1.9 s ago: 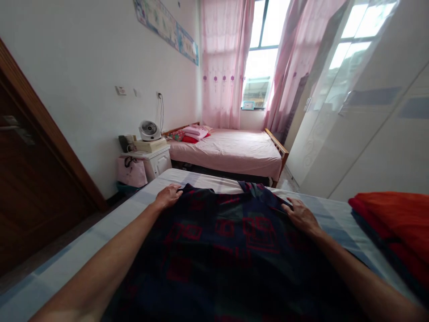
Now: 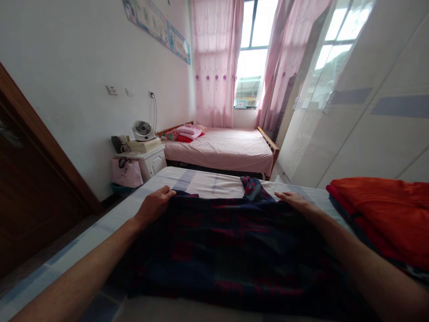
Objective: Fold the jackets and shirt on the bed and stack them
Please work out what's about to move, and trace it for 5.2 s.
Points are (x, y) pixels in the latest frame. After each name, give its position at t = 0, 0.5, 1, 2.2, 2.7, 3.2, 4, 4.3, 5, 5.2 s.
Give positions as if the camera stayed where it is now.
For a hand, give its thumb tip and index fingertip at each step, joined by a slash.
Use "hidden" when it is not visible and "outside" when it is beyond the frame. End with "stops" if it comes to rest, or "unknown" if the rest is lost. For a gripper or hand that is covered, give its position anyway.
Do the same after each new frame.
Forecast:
dark plaid button-up shirt: (227, 243) (229, 243) (227, 257) (217, 248) (218, 247) (222, 240) (226, 249) (226, 249) (225, 253) (233, 251)
left hand: (169, 199)/(175, 198) (161, 202)/(170, 196) (157, 228)/(168, 226) (169, 171)/(176, 165) (165, 186)/(172, 182) (165, 184)/(171, 181) (146, 221)/(157, 220) (168, 211)/(176, 207) (206, 211)/(210, 203) (185, 200)/(188, 195)
right hand: (273, 194)/(278, 202) (300, 188)/(294, 188) (290, 224)/(287, 224) (228, 227)/(221, 221) (246, 208)/(240, 200) (268, 179)/(266, 178) (268, 240)/(265, 240) (272, 203)/(274, 200) (281, 238)/(267, 231) (298, 215)/(289, 211)

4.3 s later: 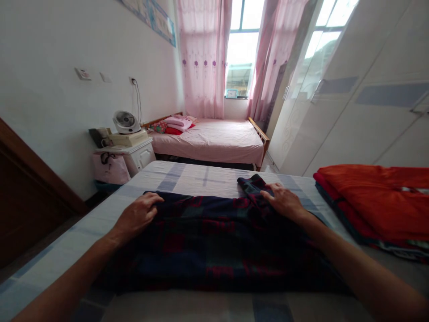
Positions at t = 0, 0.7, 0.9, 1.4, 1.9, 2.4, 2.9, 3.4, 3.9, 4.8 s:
dark plaid button-up shirt: (218, 241) (217, 247) (225, 243) (224, 237) (222, 240) (218, 240) (219, 231) (222, 236) (224, 241) (225, 241)
left hand: (156, 208)/(164, 203) (196, 206)/(200, 197) (174, 195)/(178, 190) (164, 187)/(163, 190) (157, 184)/(157, 186) (213, 206)/(216, 199) (248, 258)/(242, 237) (295, 296)/(282, 300) (254, 217)/(260, 213) (253, 216)/(248, 205)
right hand: (262, 193)/(265, 190) (272, 229)/(258, 223) (287, 204)/(279, 200) (298, 192)/(294, 191) (294, 198)/(288, 194) (281, 206)/(278, 206) (291, 210)/(287, 207) (291, 211)/(286, 209) (291, 230)/(289, 235) (287, 225)/(277, 213)

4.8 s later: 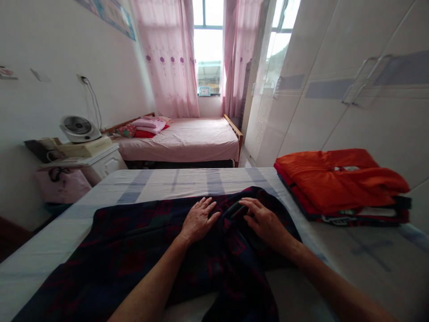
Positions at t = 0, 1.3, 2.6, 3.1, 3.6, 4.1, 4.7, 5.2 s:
dark plaid button-up shirt: (191, 246) (190, 251) (182, 251) (176, 253) (178, 250) (190, 246) (182, 251) (182, 251)
left hand: (220, 214)/(217, 203) outside (95, 225)/(101, 222) (211, 249)/(216, 246) (211, 263)/(214, 262) (125, 230)/(125, 223) (156, 229)/(157, 213) (103, 234)/(103, 231)
right hand: (248, 217)/(239, 207) (261, 216)/(249, 205) (245, 193)/(244, 200) (235, 197)/(236, 195) (233, 192)/(234, 196) (238, 201)/(237, 192) (230, 208)/(225, 195) (225, 220)/(220, 207)

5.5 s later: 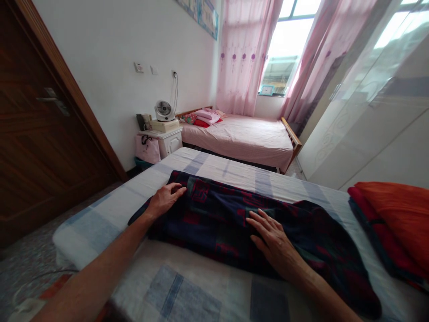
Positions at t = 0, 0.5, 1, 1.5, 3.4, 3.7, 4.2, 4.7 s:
dark plaid button-up shirt: (235, 225) (235, 225) (229, 225) (230, 224) (195, 219) (184, 217) (195, 214) (212, 195)
left hand: (185, 189)/(182, 187) (179, 193)/(179, 185) (201, 210)/(204, 197) (202, 210)/(204, 197) (224, 198)/(236, 199) (127, 232)/(130, 220) (156, 227)/(160, 226) unknown
right hand: (253, 235)/(245, 220) (265, 227)/(257, 213) (310, 202)/(306, 202) (314, 195)/(309, 193) (223, 172)/(228, 166) (189, 175)/(191, 174) (212, 188)/(220, 188) (232, 167)/(234, 171)

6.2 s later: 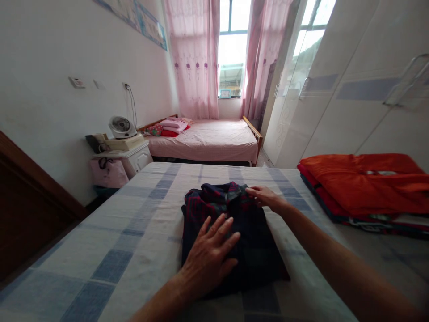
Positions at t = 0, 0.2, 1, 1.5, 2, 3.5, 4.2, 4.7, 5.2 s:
dark plaid button-up shirt: (229, 237) (229, 234) (227, 238) (223, 241) (220, 237) (220, 236) (222, 238) (223, 239) (226, 238)
left hand: (227, 252)/(236, 232) (232, 267)/(243, 243) (192, 207)/(192, 196) (198, 210)/(194, 198) (214, 186)/(211, 184) unknown
right hand: (246, 191)/(245, 193) (247, 189)/(243, 186) (256, 199)/(252, 192) (245, 213)/(240, 212) stops

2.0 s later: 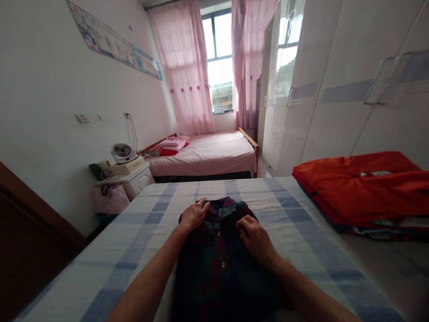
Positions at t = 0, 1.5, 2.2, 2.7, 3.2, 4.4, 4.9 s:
right hand: (243, 229)/(237, 229) (243, 229)/(237, 229) (242, 229)/(237, 229) (242, 229)/(237, 229) (243, 229)/(238, 230) (247, 244)/(247, 244) (267, 235)/(262, 236)

